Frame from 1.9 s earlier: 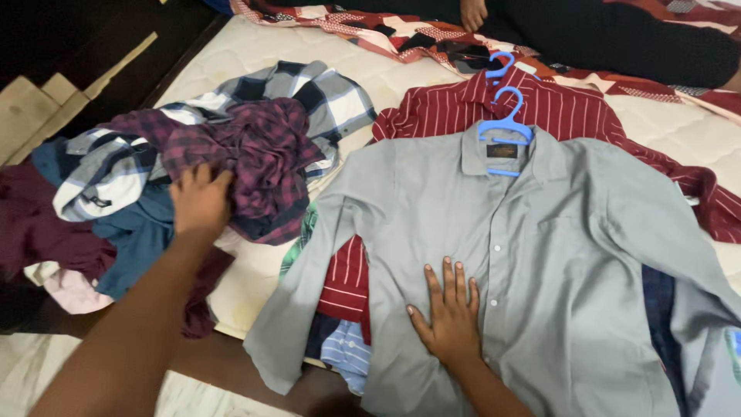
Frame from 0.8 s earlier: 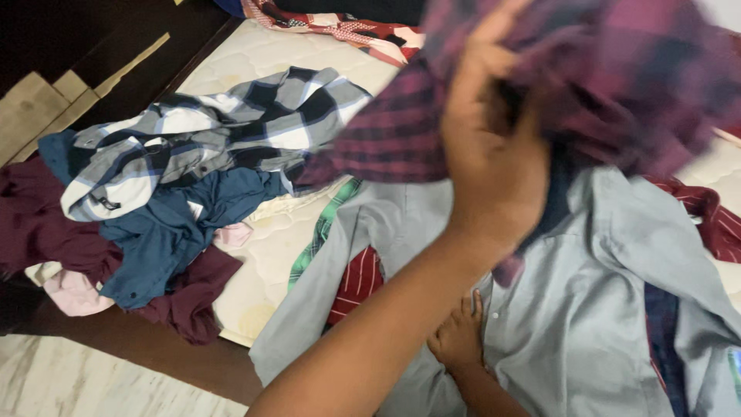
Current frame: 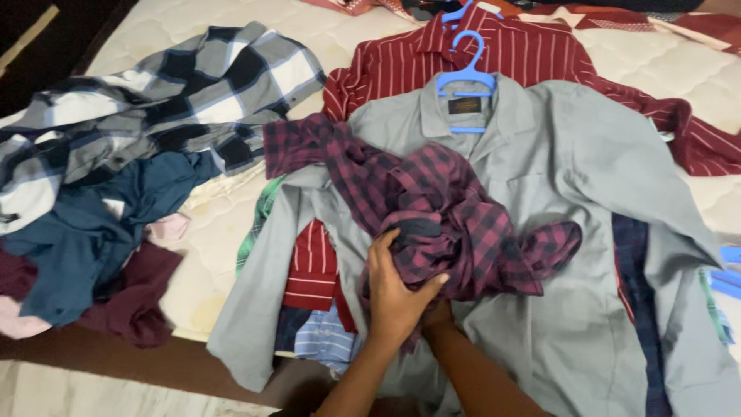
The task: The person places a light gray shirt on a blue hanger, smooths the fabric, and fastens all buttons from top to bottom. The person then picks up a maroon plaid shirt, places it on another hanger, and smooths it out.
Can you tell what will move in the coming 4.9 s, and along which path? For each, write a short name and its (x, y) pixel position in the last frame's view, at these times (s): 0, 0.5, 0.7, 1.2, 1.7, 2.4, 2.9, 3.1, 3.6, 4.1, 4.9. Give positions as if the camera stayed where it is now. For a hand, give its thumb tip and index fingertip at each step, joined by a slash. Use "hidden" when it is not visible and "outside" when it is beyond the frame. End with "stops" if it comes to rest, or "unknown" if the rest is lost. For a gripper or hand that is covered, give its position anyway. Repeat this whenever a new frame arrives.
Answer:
maroon plaid shirt: (434, 220) (434, 223) (440, 221) (454, 225) (456, 220) (475, 231) (494, 208) (503, 217) (510, 218) (502, 224) (489, 228)
left hand: (444, 275)/(394, 232) (405, 243)/(390, 223) (407, 246)/(390, 228) (453, 277)/(431, 267) (420, 258)/(423, 251) (415, 249)/(414, 232) (507, 296)/(525, 263) (509, 291)/(528, 261) (501, 296)/(524, 265) (456, 255)/(484, 224) (437, 246)/(456, 220)
right hand: (414, 280)/(408, 259) (396, 304)/(407, 287) (436, 327)/(435, 318) (460, 290)/(467, 258) (508, 266)/(512, 254) (563, 279)/(553, 244) (523, 269)/(541, 245) (544, 262)/(573, 256) (529, 283)/(560, 288) (527, 279)/(550, 271) (518, 287)/(543, 289)

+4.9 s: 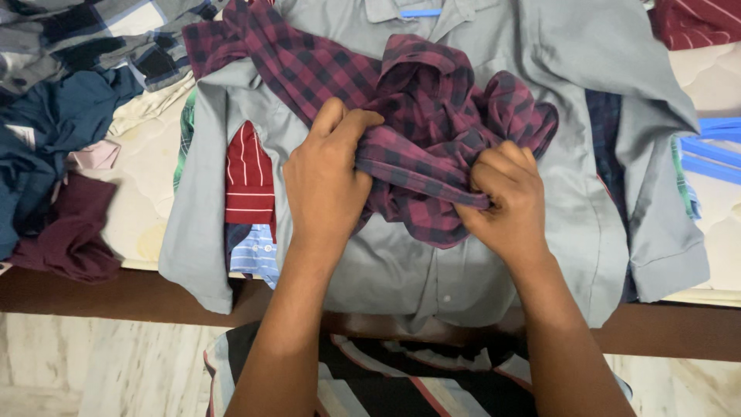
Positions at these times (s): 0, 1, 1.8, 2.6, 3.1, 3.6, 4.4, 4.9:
maroon plaid shirt: (417, 127) (548, 340) (482, 219) (463, 224) (457, 221) (445, 218) (455, 216) (455, 202)
left hand: (356, 153)/(373, 117) outside (339, 40)/outside (362, 211)/(334, 130) (361, 213)/(335, 125) (363, 210)/(338, 125) stops

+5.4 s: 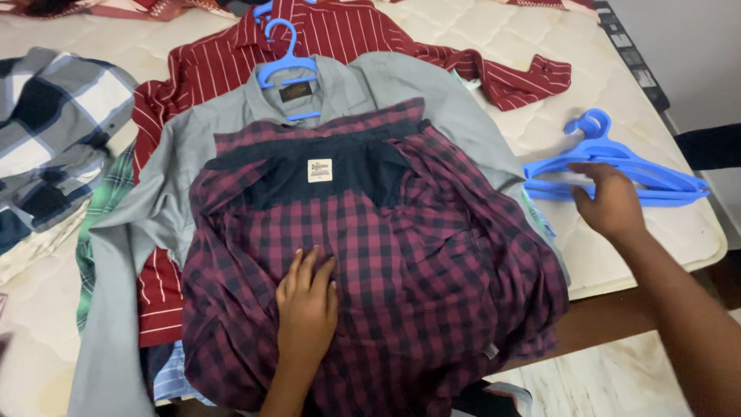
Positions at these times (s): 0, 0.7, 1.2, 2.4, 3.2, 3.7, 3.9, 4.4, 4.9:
maroon plaid shirt: (365, 261) (365, 261) (365, 261) (368, 265) (354, 288) (350, 290) (346, 297) (352, 293) (321, 256)
blue plastic hanger: (604, 160) (605, 149) (399, 199) (314, 174) (307, 199) (312, 194) (315, 197) (319, 170) (283, 125)
left hand: (333, 284)/(329, 258) (336, 283)/(333, 260) (312, 261)/(309, 233) (231, 248)/(220, 228) (246, 249)/(234, 223) (232, 259)/(185, 241) (216, 252)/(203, 251) (274, 283)/(275, 275) (264, 269)/(208, 237)
right hand: (572, 189)/(568, 168) (579, 172)/(578, 167) (388, 259)/(371, 235) (436, 118)/(445, 122) (328, 235)/(318, 219) (338, 230)/(331, 216) (338, 234)/(330, 217) (334, 216)/(318, 198) (293, 168)/(285, 158)

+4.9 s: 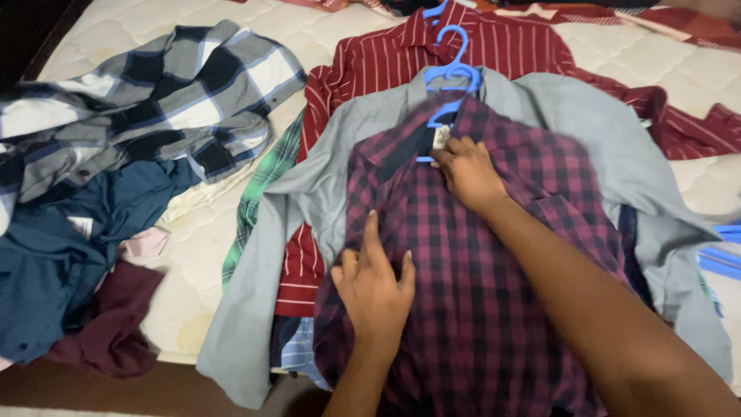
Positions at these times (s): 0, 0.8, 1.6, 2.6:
maroon plaid shirt: (469, 255) (497, 268) (500, 261) (494, 266)
left hand: (408, 254)/(369, 214) (442, 290)/(460, 251) (419, 290)/(406, 278) outside
right hand: (437, 164)/(430, 154) (443, 291)/(434, 275) (424, 280)/(422, 276) (493, 244)/(469, 244)

